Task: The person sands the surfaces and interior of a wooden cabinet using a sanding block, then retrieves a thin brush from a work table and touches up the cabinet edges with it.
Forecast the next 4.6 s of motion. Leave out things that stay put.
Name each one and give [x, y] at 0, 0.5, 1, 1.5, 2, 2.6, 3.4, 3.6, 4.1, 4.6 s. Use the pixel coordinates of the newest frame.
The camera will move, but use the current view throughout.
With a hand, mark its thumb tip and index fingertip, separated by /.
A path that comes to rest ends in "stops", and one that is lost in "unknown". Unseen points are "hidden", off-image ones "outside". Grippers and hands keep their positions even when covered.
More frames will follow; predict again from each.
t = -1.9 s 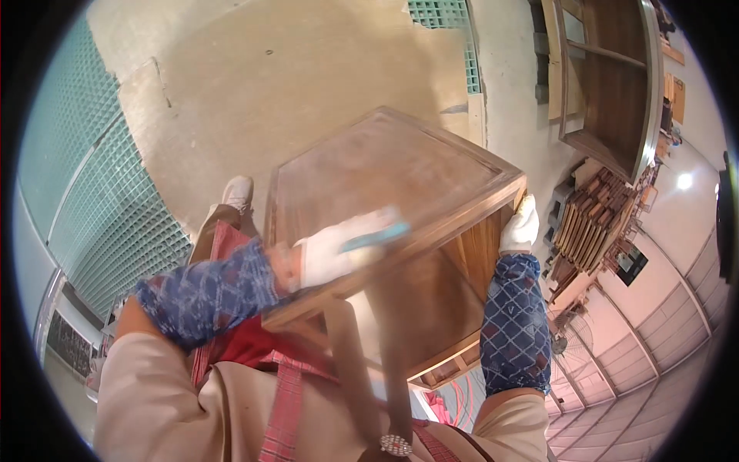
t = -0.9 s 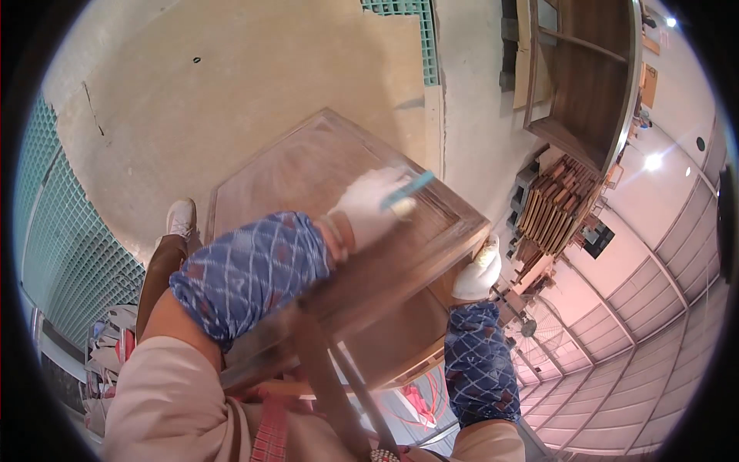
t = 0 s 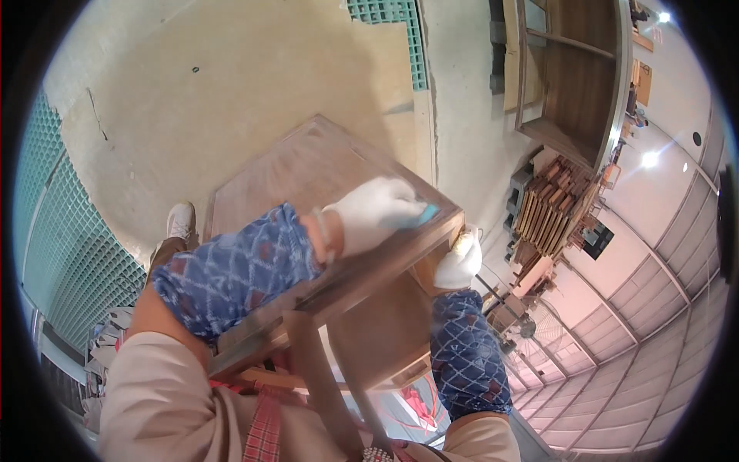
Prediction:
blue-edged sanding block: [416, 211] [376, 186] [269, 301] [364, 247] [219, 324] [215, 264] [216, 205] [216, 295] [277, 299] [253, 230]
left hand: [402, 230]/[421, 216] [365, 196]/[387, 187] [274, 316]/[296, 311] [362, 266]/[366, 253] [229, 341]/[229, 326] [218, 280]/[224, 271] [219, 218]/[222, 208] [214, 316]/[223, 295] [279, 321]/[289, 289] [267, 256]/[271, 232]
right hand: [462, 235]/[458, 230] [468, 237]/[464, 230] [469, 230]/[466, 224] [470, 227]/[466, 221] [505, 219]/[493, 206] [514, 220]/[502, 204] [521, 231]/[519, 215] [511, 221]/[500, 207] [474, 220]/[466, 216] [476, 227]/[467, 219]

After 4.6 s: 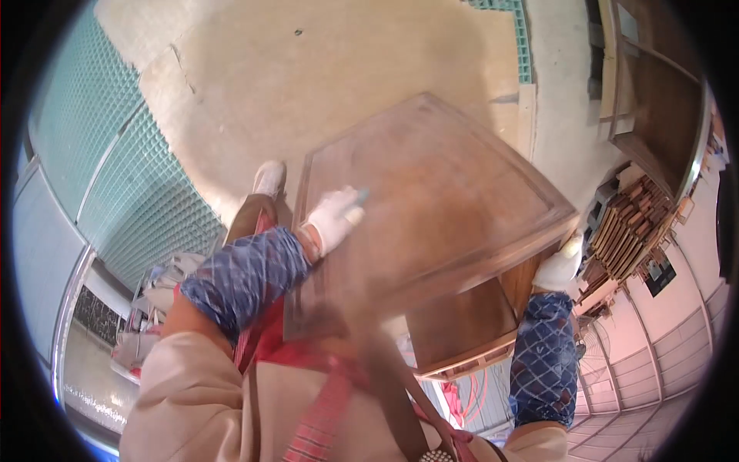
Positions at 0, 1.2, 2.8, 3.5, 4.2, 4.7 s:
blue-edged sanding block: [356, 196] [435, 111] [360, 131] [463, 137] [473, 217] [424, 206]
left hand: [366, 225]/[374, 202] [434, 124]/[435, 113] [362, 143]/[364, 131] [465, 157]/[473, 148] [452, 248]/[474, 234] [412, 226]/[433, 212]
right hand: [573, 233]/[565, 223] [584, 271]/[570, 244] unknown

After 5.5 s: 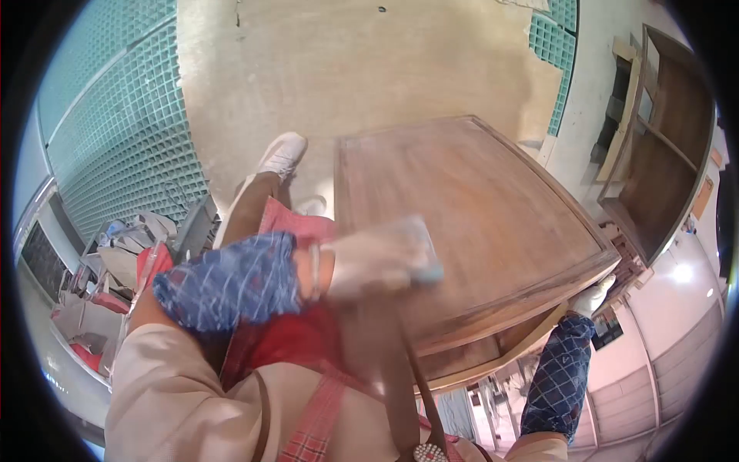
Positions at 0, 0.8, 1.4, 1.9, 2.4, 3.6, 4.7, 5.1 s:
blue-edged sanding block: [416, 252] [368, 193] hidden hidden [347, 137] [405, 455] [308, 441] [293, 437]
left hand: [403, 271]/[425, 259] [345, 227]/[361, 215] [365, 347]/[398, 331] [491, 284]/[518, 265] [366, 337]/[364, 291] outside [389, 447]/[390, 441] [367, 446]/[369, 440]
right hand: [608, 277]/[602, 263] [620, 257]/[607, 238] [383, 374]/[406, 362] [372, 363]/[395, 352] [288, 410]/[295, 392] outside [322, 447]/[320, 444] [288, 442]/[285, 444]

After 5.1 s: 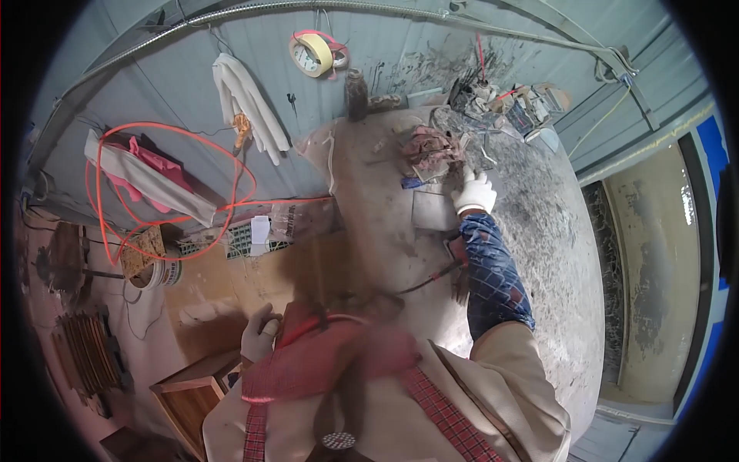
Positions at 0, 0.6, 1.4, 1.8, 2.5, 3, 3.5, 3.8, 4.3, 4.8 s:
thin dark brush: [397, 158] [418, 162] hidden hidden hidden hidden [252, 157] [231, 216] [214, 287] [338, 438]
stained pink rag: [431, 150] [428, 160] [466, 176] [512, 208] [511, 209] [507, 210] [505, 201] [328, 127] [209, 222] [239, 342]
left hand: [274, 321]/[269, 306] [374, 181]/[377, 186] [460, 162]/[472, 153] [464, 59]/[462, 57] [479, 77]/[473, 78] [424, 51]/[428, 59] [207, 180]/[226, 177] [236, 201]/[251, 194] [215, 294]/[216, 283] [330, 433]/[318, 423]
right hand: [454, 191]/[464, 169] [423, 167]/[426, 154] [468, 182]/[470, 180] [498, 215]/[506, 205] [491, 219]/[506, 206] [484, 220]/[508, 205] [501, 204]/[500, 194] [350, 132]/[344, 132] [201, 218]/[199, 219] [234, 330]/[231, 331]

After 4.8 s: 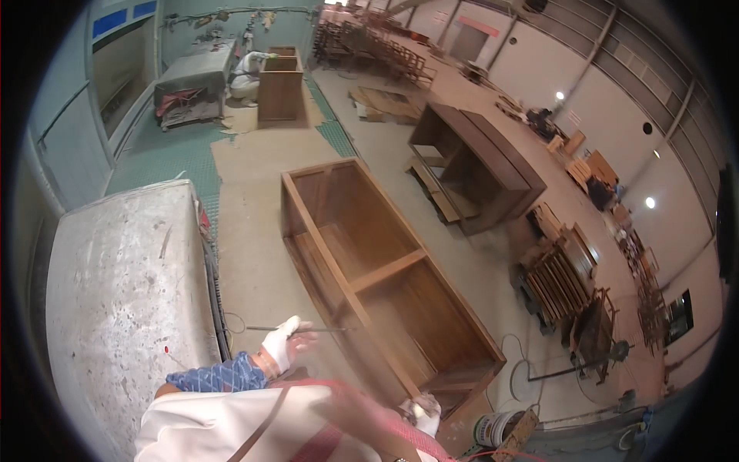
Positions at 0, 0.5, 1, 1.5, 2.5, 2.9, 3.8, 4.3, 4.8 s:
thin dark brush: [296, 329] [244, 300] [231, 227] [239, 180] [245, 208] [258, 220] [261, 212] [245, 217] [257, 213]
stained pink rag: [416, 409] hidden hidden hidden [278, 221] [286, 228] [282, 219] [273, 223] [275, 213]
left hand: [305, 341]/[320, 347] [234, 292]/[250, 296] [218, 221]/[231, 225] [225, 179]/[236, 180] [234, 207]/[242, 207] [251, 221]/[258, 221] [256, 212]/[262, 213] [235, 218]/[239, 217] [255, 214]/[260, 213]
right hand: [422, 420]/[426, 416] [340, 331]/[341, 322] [311, 265]/[312, 261] [302, 218]/[296, 223] [278, 220]/[278, 223] [285, 227]/[287, 230] [282, 218]/[283, 221] [277, 220]/[276, 222] [276, 187]/[273, 188]

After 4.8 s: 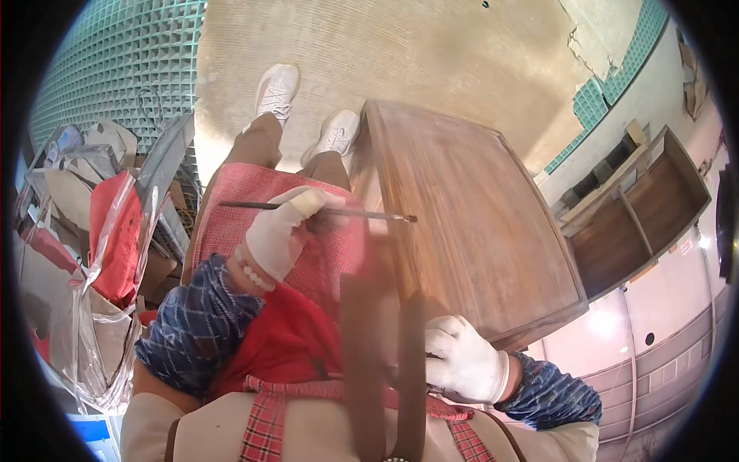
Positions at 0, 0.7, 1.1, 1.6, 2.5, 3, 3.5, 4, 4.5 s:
thin dark brush: [319, 211] [347, 175] [284, 112] [327, 212] [261, 196] [326, 199] [531, 233] [602, 263] [598, 256]
stained pink rag: [388, 230] [417, 313] [386, 146] [422, 378] [421, 255] [586, 300] [558, 300] [591, 274] [592, 273]
left hand: [308, 192]/[334, 201] [341, 162]/[354, 174] [268, 104]/[291, 107] [319, 196]/[344, 210] [231, 185]/[261, 184] [276, 185]/[315, 183] [556, 204]/[543, 209] [619, 251]/[609, 256] [613, 251]/[600, 248]
right hand: [416, 376]/[408, 368] [410, 317]/[402, 297] [385, 151]/[391, 143] [420, 385]/[415, 368] [424, 270]/[420, 258] [583, 297]/[586, 295] [553, 307]/[558, 301] [594, 278]/[591, 279] [593, 277]/[592, 277]

